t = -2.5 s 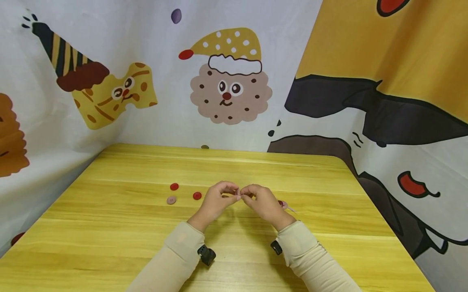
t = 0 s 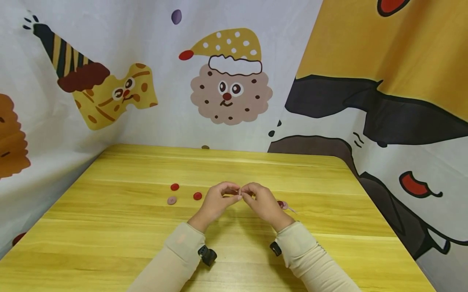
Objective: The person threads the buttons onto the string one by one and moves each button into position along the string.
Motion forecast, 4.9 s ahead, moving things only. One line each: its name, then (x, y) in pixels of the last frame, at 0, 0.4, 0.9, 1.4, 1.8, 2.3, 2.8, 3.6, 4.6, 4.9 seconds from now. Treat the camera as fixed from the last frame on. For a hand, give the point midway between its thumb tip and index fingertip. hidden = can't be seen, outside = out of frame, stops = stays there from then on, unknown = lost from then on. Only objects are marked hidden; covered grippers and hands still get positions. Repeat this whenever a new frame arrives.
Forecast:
pink button: (240, 192) (239, 192) (239, 192) (240, 192) (240, 191) (241, 191) (239, 188) (241, 190) (249, 191) (254, 191)
left hand: (243, 193) (242, 193) (242, 193) (242, 194) (242, 194) (241, 191) (239, 188) (239, 188) (237, 186) (236, 185)
right hand: (242, 195) (241, 195) (241, 195) (242, 194) (242, 193) (242, 193) (240, 192) (239, 193) (247, 194) (252, 194)

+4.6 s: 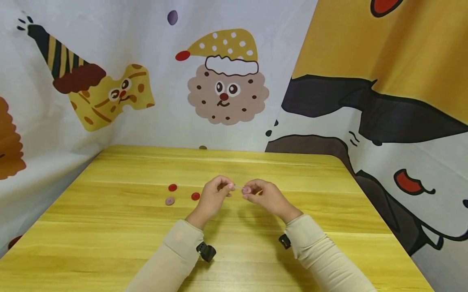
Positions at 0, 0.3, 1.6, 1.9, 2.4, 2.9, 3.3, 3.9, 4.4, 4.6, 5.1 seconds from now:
pink button: (246, 191) (251, 190) (263, 193) (266, 195) (268, 198) (270, 200) (272, 202) (271, 202) hidden hidden hidden
thin pink string: (240, 188) (242, 188) (249, 189) (250, 191) (252, 191) (253, 193) (253, 194) (253, 195) (254, 196) (253, 196) (246, 194)
right hand: (244, 193) (249, 194) (263, 198) (265, 199) (268, 201) (269, 204) (271, 207) (272, 207) (267, 196) (261, 192) (247, 191)

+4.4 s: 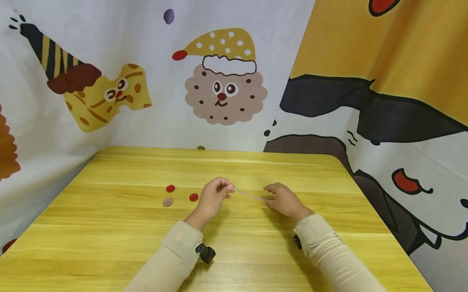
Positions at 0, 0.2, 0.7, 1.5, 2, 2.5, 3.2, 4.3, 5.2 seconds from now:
thin pink string: (252, 197) (252, 197) (244, 194) (237, 192) stops
left hand: (234, 188) (234, 187) (235, 187) (237, 189) (236, 189) (230, 184) (207, 176) (198, 190) (197, 199)
right hand: (265, 196) (259, 193) (246, 192) (237, 193) (236, 191) (237, 191) stops

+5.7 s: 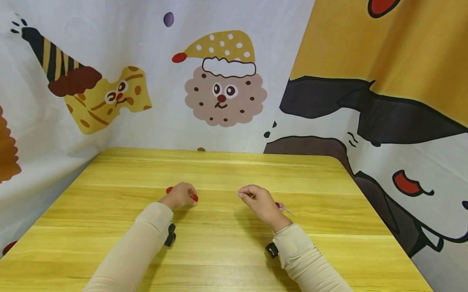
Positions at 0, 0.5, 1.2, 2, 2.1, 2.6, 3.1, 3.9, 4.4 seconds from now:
red button: (195, 198) (195, 197) (196, 188) (205, 186) (208, 186) (220, 189) (228, 191) (233, 194) (234, 195)
left hand: (197, 202) (197, 202) (198, 190) (208, 189) (210, 189) (223, 190) (232, 192) (236, 196) (237, 196)

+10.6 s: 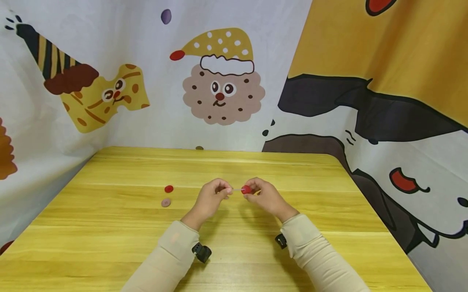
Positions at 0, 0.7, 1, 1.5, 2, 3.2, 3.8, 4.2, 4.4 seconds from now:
red button: (246, 190) (253, 190) (256, 191) (261, 192) (263, 195) (265, 200) (265, 201) hidden hidden
thin pink string: (238, 190) (242, 190) (244, 190) (245, 191) (246, 192) (248, 195) stops
right hand: (245, 193) (253, 193) (256, 194) (261, 194) (264, 197) (266, 204) (265, 204) (260, 198) (257, 196)

